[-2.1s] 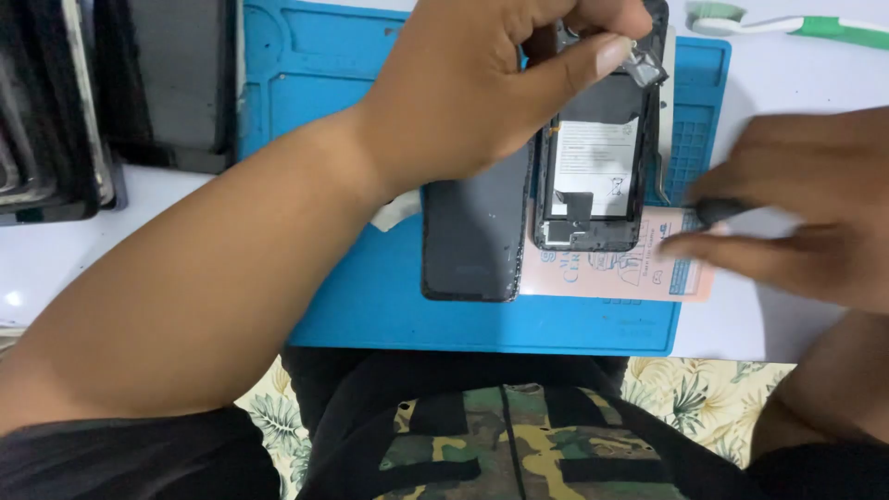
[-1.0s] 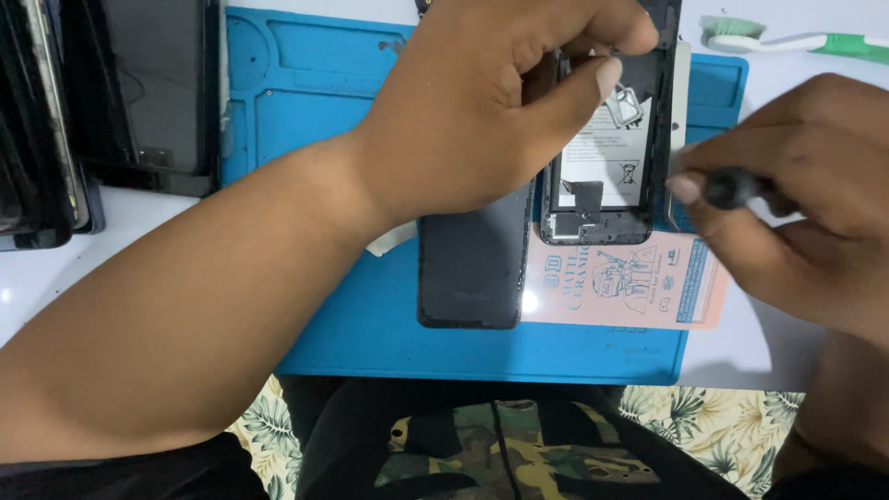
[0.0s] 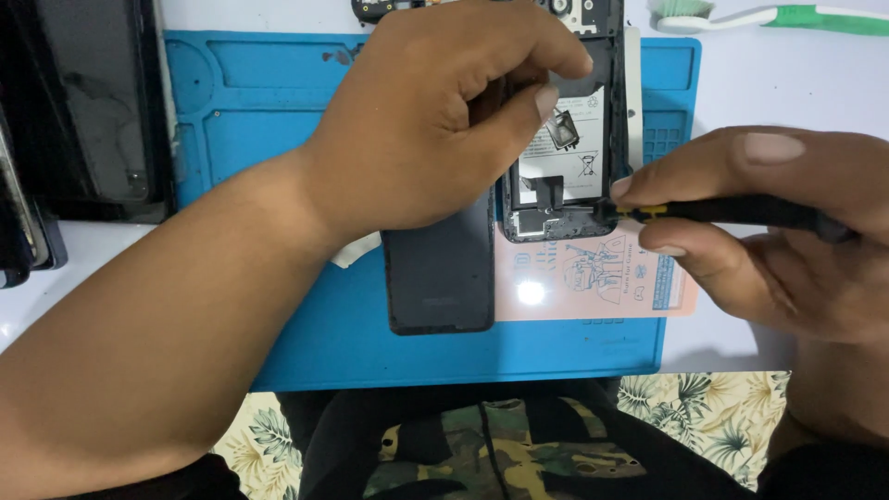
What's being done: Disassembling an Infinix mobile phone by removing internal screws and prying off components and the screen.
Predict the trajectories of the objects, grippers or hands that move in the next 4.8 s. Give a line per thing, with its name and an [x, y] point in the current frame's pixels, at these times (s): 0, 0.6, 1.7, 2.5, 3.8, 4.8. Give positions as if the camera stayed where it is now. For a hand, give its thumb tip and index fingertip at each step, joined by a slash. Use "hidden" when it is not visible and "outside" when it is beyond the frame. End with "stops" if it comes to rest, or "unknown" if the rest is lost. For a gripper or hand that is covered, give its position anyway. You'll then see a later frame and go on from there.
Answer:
black and yellow screwdriver: [708, 210] [655, 221] [651, 231] [663, 241] [681, 223] [735, 198]
small metal speaker component: [563, 129] [559, 134] [556, 131] [556, 131] [558, 134] [553, 150]
left hand: [549, 99]/[580, 77] [551, 97]/[573, 77] [543, 83]/[568, 75] [543, 87]/[565, 82] [548, 95]/[577, 72] [550, 110]/[570, 105]
right hand: [685, 252]/[636, 195] [623, 260]/[691, 210] [633, 238]/[622, 215] [632, 256]/[723, 223] [645, 271]/[761, 239] [757, 202]/[667, 187]

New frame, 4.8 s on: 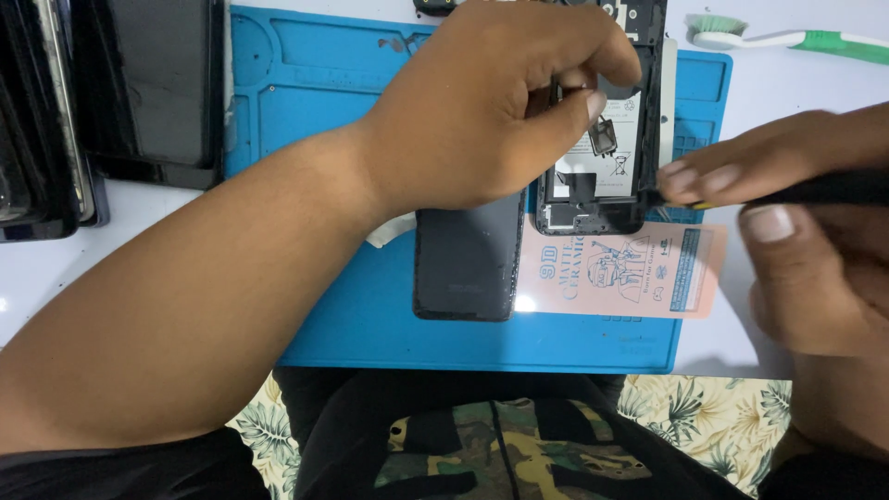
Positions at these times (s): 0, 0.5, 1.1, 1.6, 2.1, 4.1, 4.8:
black and yellow screwdriver: [771, 194] [793, 133] [790, 152] [756, 159] [740, 176] [731, 208] [713, 211]
small metal speaker component: [603, 136] [593, 194] [587, 182] stops
left hand: [604, 97]/[625, 93] [588, 158]/[640, 146] [582, 144]/[665, 90] stops
right hand: [795, 196]/[702, 184] [879, 143]/[815, 109] [875, 150]/[823, 111] [770, 162]/[814, 77] [727, 192]/[744, 137] [650, 261]/[703, 211] [703, 254]/[687, 197]

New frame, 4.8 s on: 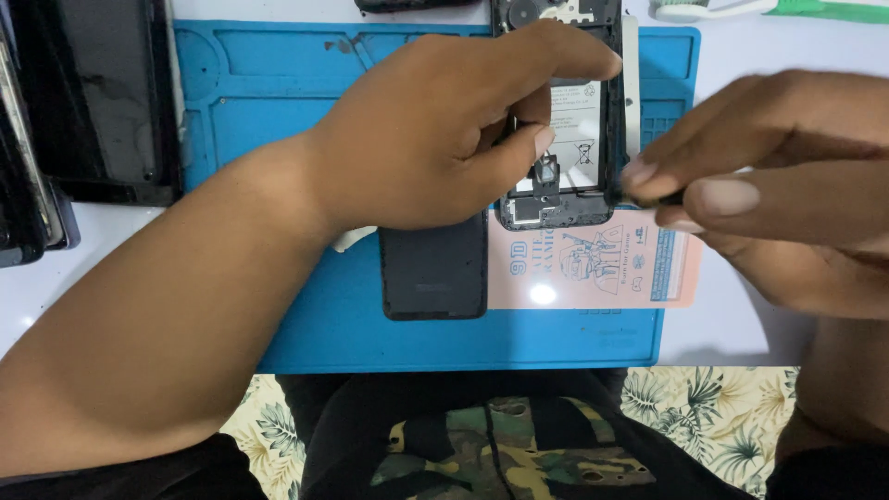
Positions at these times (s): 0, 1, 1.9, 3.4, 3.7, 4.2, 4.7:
black and yellow screwdriver: [670, 199] [672, 204] [678, 209] [751, 143] [765, 117] [768, 117] [719, 180]
small metal speaker component: [546, 171] [545, 171] [544, 174] [568, 184] [585, 196] [577, 185] [577, 163]
left hand: [542, 134]/[606, 70] [541, 136]/[602, 72] [539, 136]/[600, 73] [555, 154]/[619, 100] [569, 178]/[621, 129] [561, 164]/[617, 115] [563, 131]/[605, 77]
right hand: [664, 244]/[640, 185] [689, 220]/[664, 198] [649, 259]/[674, 234] [775, 126]/[711, 122] [816, 103]/[757, 74] [810, 109]/[759, 72] [695, 187]/[680, 158]

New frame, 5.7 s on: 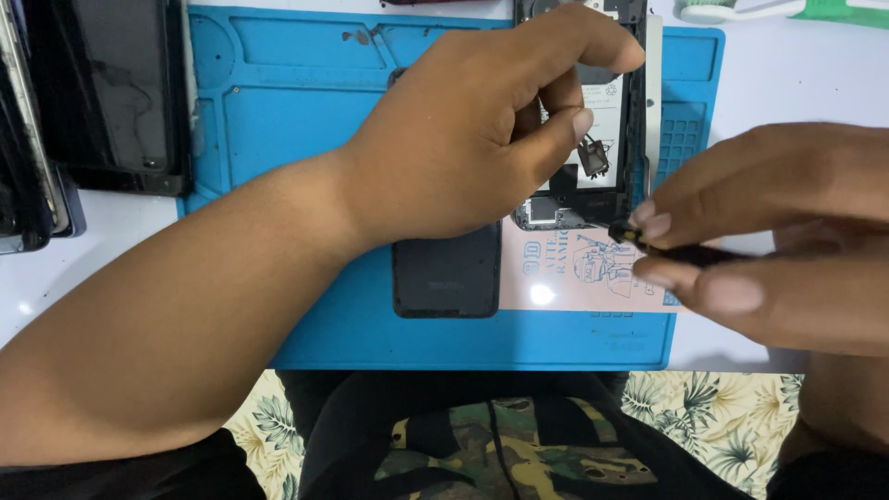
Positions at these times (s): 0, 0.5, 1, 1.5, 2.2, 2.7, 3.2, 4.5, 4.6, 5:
black and yellow screwdriver: hidden hidden [680, 270] [698, 251] [701, 254] [700, 234] [680, 233] [780, 162] [787, 153] [785, 140]
small metal speaker component: [593, 157] [584, 160] [586, 159] [590, 159] [587, 161] [586, 160] [584, 160] [589, 201] stops
left hand: [582, 120]/[627, 65] [573, 119]/[622, 63] [576, 118]/[625, 61] [581, 122]/[630, 57] [579, 122]/[628, 62] [581, 125]/[626, 63] [579, 123]/[624, 63] [576, 171]/[640, 113] [575, 178]/[645, 123] [576, 168]/[644, 118]

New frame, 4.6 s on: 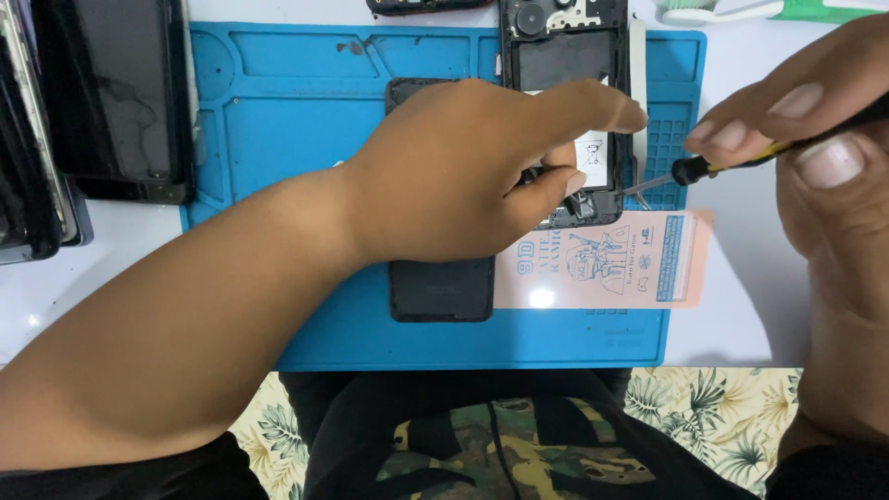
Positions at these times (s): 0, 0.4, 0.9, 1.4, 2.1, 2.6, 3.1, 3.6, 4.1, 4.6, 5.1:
black and yellow screwdriver: [771, 151] [768, 139] [765, 134] [763, 128] [761, 129] [760, 131] [681, 195] [652, 237] [642, 269] [648, 232] [642, 242]
small metal speaker component: [579, 204] [580, 201] [579, 195] [586, 200] [600, 211] [589, 195] [573, 130] [565, 117] [562, 111] [582, 103] [598, 95]
left hand: [566, 180]/[631, 125] [566, 170]/[629, 120] [565, 170]/[627, 117] [573, 168]/[628, 120] [579, 193]/[597, 200] [582, 174]/[588, 178] [571, 83]/[545, 107] [569, 62]/[528, 101] [562, 60]/[530, 101] [566, 70]/[552, 101] [568, 80]/[568, 74]
right hand: [804, 136]/[768, 107] [810, 126]/[772, 87] [808, 118]/[772, 78] [799, 122]/[764, 74] [808, 116]/[772, 68] [804, 121]/[771, 67] [639, 211]/[654, 172] [639, 266]/[685, 248] [652, 312]/[593, 265] [671, 260]/[618, 224] [617, 268]/[635, 247]

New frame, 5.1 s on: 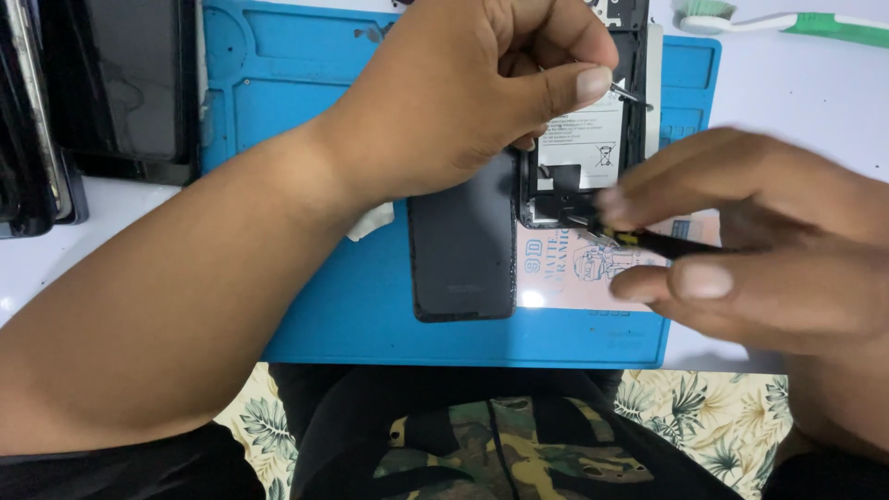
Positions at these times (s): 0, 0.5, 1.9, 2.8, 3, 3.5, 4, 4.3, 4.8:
black and yellow screwdriver: [664, 244] [674, 241] [680, 234] [681, 250] [675, 250] [749, 179] [752, 168] [754, 163] [771, 135]
small metal speaker component: [628, 94] [629, 95] [596, 108] [583, 152] [585, 153] [595, 183] [565, 204] [569, 203] [580, 191]
left hand: [599, 78]/[598, 72] [599, 80]/[604, 73] [588, 84]/[574, 76] [573, 128]/[567, 125] [574, 128]/[568, 128] [590, 163]/[601, 158] [561, 181]/[568, 202] [565, 185]/[576, 198] [572, 174]/[589, 183]
right hand: [635, 269]/[660, 248] [637, 282]/[675, 267] [663, 256]/[707, 225] [680, 257]/[665, 253] [639, 284]/[703, 265] [779, 163]/[749, 147] [785, 161]/[762, 125] [790, 163]/[767, 115] [795, 128]/[794, 80]

